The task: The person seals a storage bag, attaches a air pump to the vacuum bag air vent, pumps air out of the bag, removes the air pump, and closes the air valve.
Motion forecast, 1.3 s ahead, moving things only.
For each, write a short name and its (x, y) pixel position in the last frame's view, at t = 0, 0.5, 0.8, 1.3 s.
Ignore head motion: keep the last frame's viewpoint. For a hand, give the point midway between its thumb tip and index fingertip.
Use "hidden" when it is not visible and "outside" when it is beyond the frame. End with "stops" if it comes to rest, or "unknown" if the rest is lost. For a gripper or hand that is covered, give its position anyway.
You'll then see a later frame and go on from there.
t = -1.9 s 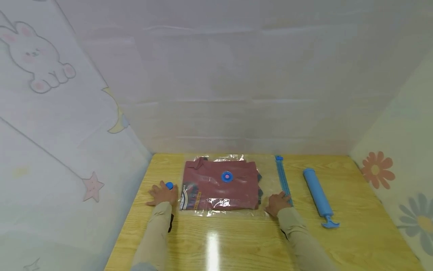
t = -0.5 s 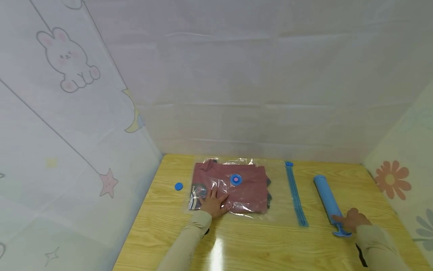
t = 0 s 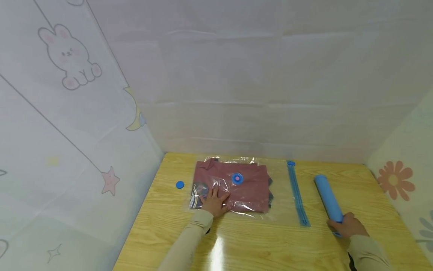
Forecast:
blue hand air pump: (330, 202) (331, 196) (330, 186) (314, 173)
right hand: (343, 222) (347, 209) (349, 192) (333, 163)

